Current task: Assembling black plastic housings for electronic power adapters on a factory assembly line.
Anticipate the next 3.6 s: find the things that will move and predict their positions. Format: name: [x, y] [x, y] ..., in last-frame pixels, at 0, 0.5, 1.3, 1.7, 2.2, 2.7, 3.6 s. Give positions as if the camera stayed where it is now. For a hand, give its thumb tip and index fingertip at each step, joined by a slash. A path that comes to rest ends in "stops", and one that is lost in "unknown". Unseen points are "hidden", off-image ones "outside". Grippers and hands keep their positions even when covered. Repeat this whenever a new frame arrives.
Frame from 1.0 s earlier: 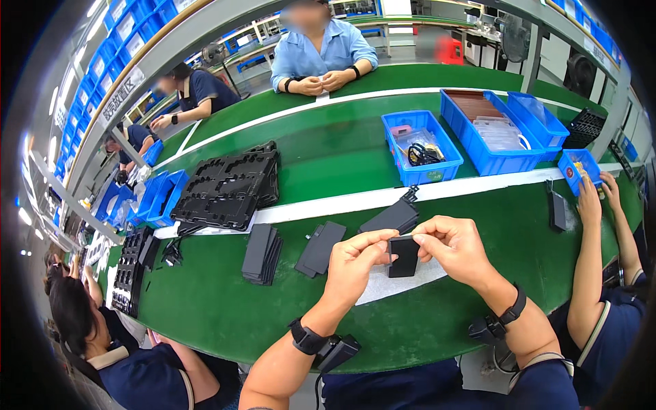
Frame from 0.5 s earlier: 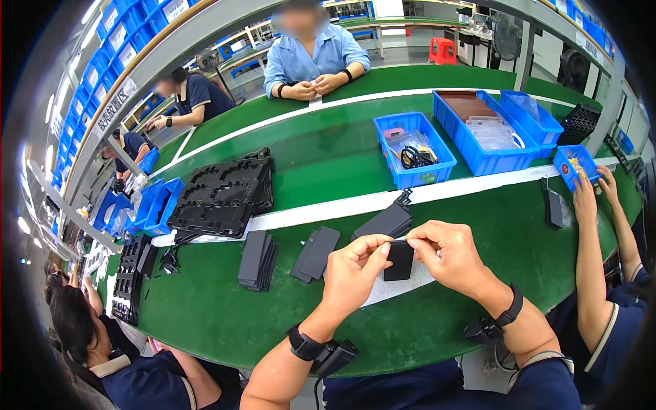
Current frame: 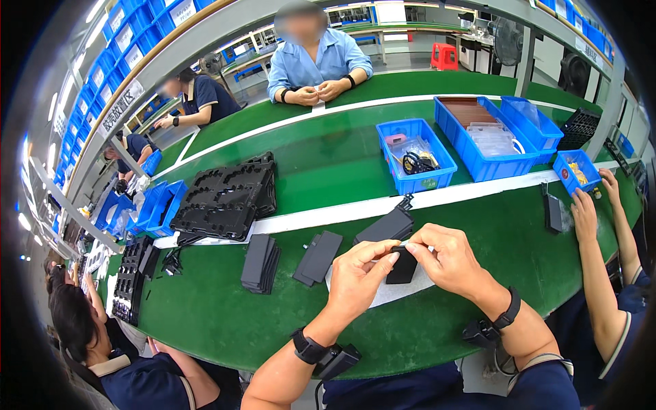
flat black plastic housing: [402, 264] [403, 266] [405, 266] [406, 270] [408, 278] [408, 275] [319, 245]
left hand: [394, 255]/[394, 243] [398, 258]/[396, 252] [402, 260]/[405, 244] [402, 263]/[404, 252] [396, 269]/[402, 268] [401, 267]/[402, 265] [313, 238]/[301, 214]
right hand: [413, 246]/[411, 241] [408, 252]/[407, 251] [412, 247]/[413, 251] [408, 259]/[405, 255] [410, 256]/[407, 258] [411, 253]/[410, 256] [410, 240]/[404, 231]

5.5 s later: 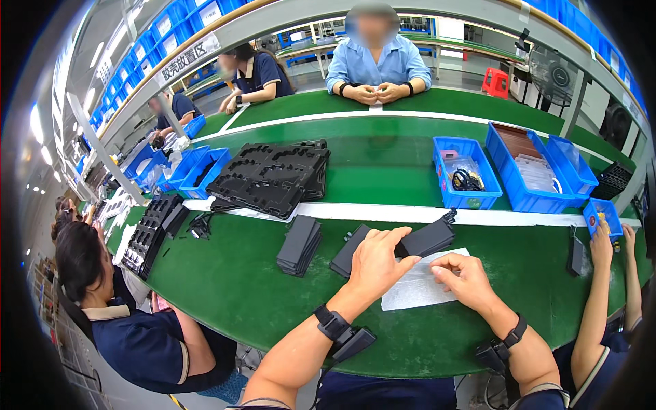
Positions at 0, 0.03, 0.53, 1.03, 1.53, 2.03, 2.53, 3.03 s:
left hand: [415, 258]/[406, 230] [415, 258]/[406, 229] [414, 253]/[406, 223] [448, 278]/[440, 265] [464, 303]/[438, 306] [426, 258]/[427, 244] [412, 257]/[405, 231] [424, 268]/[415, 238]
right hand: [434, 270]/[433, 268] [434, 271]/[433, 269] [459, 244]/[435, 265] [438, 272]/[443, 235] [430, 293]/[423, 260] [431, 274]/[427, 262] [427, 275]/[421, 267] [445, 246]/[433, 252]

